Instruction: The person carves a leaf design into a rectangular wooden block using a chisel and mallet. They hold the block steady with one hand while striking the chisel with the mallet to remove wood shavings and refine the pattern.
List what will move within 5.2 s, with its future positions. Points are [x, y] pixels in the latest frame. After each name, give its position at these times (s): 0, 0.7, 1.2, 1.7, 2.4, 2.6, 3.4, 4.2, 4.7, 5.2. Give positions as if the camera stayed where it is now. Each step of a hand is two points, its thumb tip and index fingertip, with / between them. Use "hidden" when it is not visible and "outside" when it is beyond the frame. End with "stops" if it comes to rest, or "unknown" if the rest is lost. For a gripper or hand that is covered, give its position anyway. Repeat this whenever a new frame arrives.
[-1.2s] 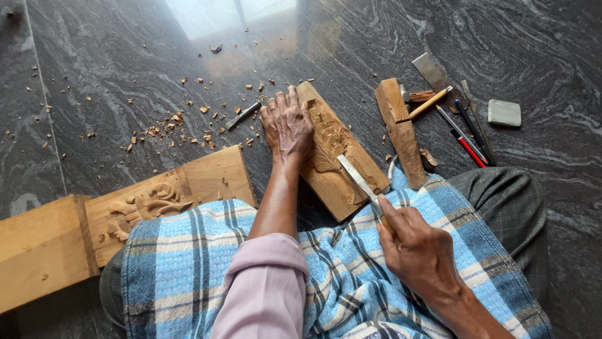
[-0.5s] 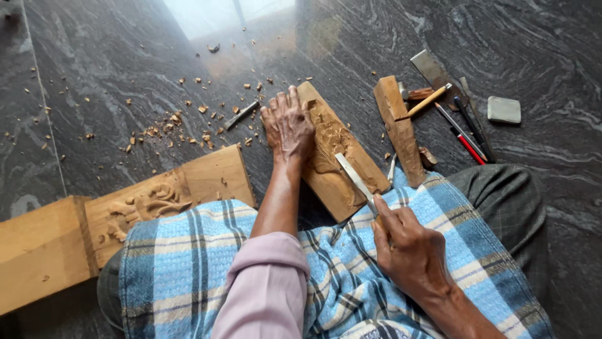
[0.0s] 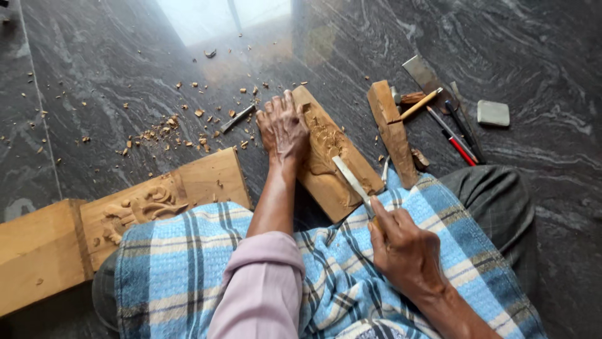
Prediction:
wooden block with carved leaf design: [328, 154] [329, 152] [329, 155] [329, 156] [328, 155] [331, 154] [318, 147] [314, 90] [300, 107] [328, 162]
flat chisel with wooden handle: [369, 203] [370, 197] [370, 201] [368, 200] [368, 201] [369, 197] [380, 143] [432, 116] [450, 111] [452, 112]
left hand: [298, 105]/[284, 87] [299, 106]/[286, 85] [302, 108]/[290, 86] [300, 106]/[288, 85] [305, 109]/[294, 89] [306, 108]/[294, 88] [327, 172]/[281, 182] [302, 141]/[290, 110] [299, 155]/[291, 133] [296, 177]/[293, 150]
right hand: [373, 225]/[375, 197] [371, 219]/[373, 192] [376, 225]/[376, 197] [370, 219]/[371, 192] [372, 226]/[373, 196] [371, 222]/[373, 192] [377, 169]/[391, 157] [415, 133]/[411, 128] [435, 129]/[427, 124] [436, 126]/[427, 124]

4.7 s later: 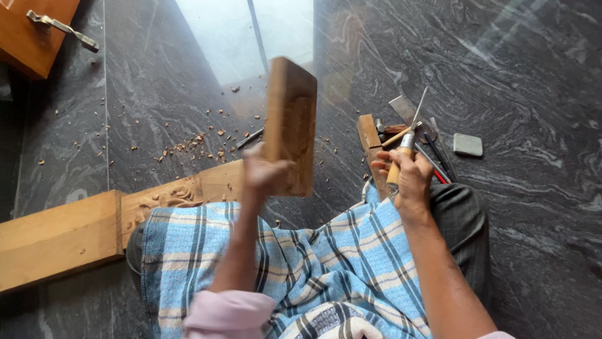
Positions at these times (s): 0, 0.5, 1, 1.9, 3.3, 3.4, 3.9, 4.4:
wooden block with carved leaf design: [290, 128] [317, 178] [300, 153] [303, 164] [282, 168] stops
flat chisel with wooden handle: [408, 139] [409, 140] [405, 139] [386, 148] [364, 147] [367, 144] [319, 196] [312, 202]
left hand: [287, 164]/[283, 148] [288, 186]/[289, 166] [267, 147]/[272, 137] [300, 196]/[293, 131] [212, 163]/[195, 136] [225, 196]/[211, 171] [302, 241]/[291, 214] [320, 263]/[316, 242]
right hand: [396, 152]/[391, 149] [397, 151]/[392, 149] [394, 152]/[389, 151] [380, 160]/[379, 160] [356, 159]/[360, 157] [356, 155]/[361, 156] [329, 203]/[325, 191] [336, 180]/[340, 166]

